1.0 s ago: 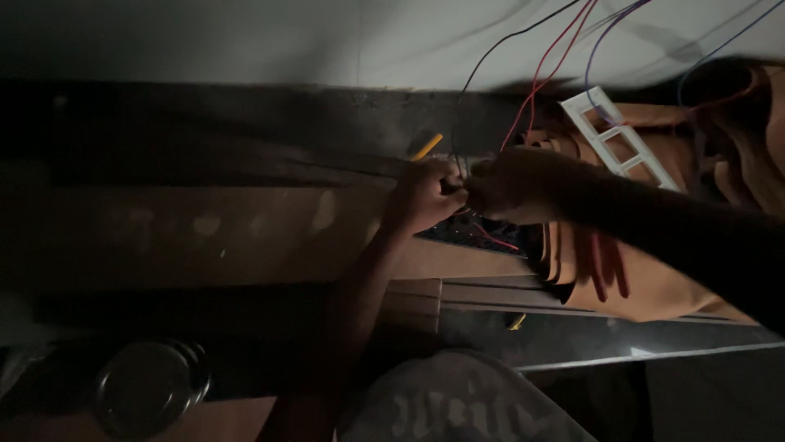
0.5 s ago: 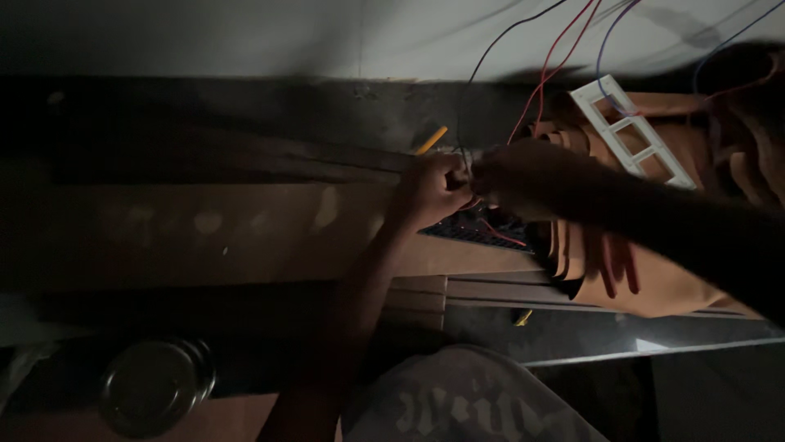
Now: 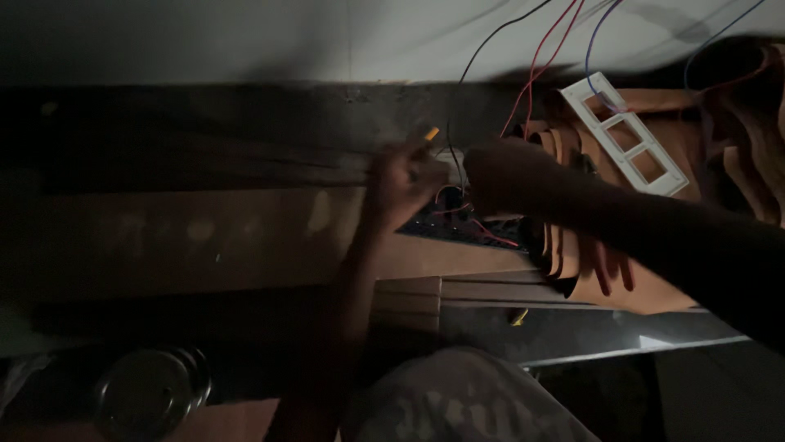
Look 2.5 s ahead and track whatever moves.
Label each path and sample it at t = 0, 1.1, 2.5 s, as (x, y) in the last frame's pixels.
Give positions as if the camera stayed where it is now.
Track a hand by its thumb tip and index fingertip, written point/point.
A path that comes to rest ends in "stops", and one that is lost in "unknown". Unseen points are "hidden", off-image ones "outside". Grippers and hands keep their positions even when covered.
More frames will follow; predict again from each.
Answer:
left hand: (449, 172)/(439, 158) (416, 209)/(444, 151) (418, 210)/(440, 170)
right hand: (481, 198)/(482, 185) (513, 226)/(517, 206) (528, 217)/(485, 197)

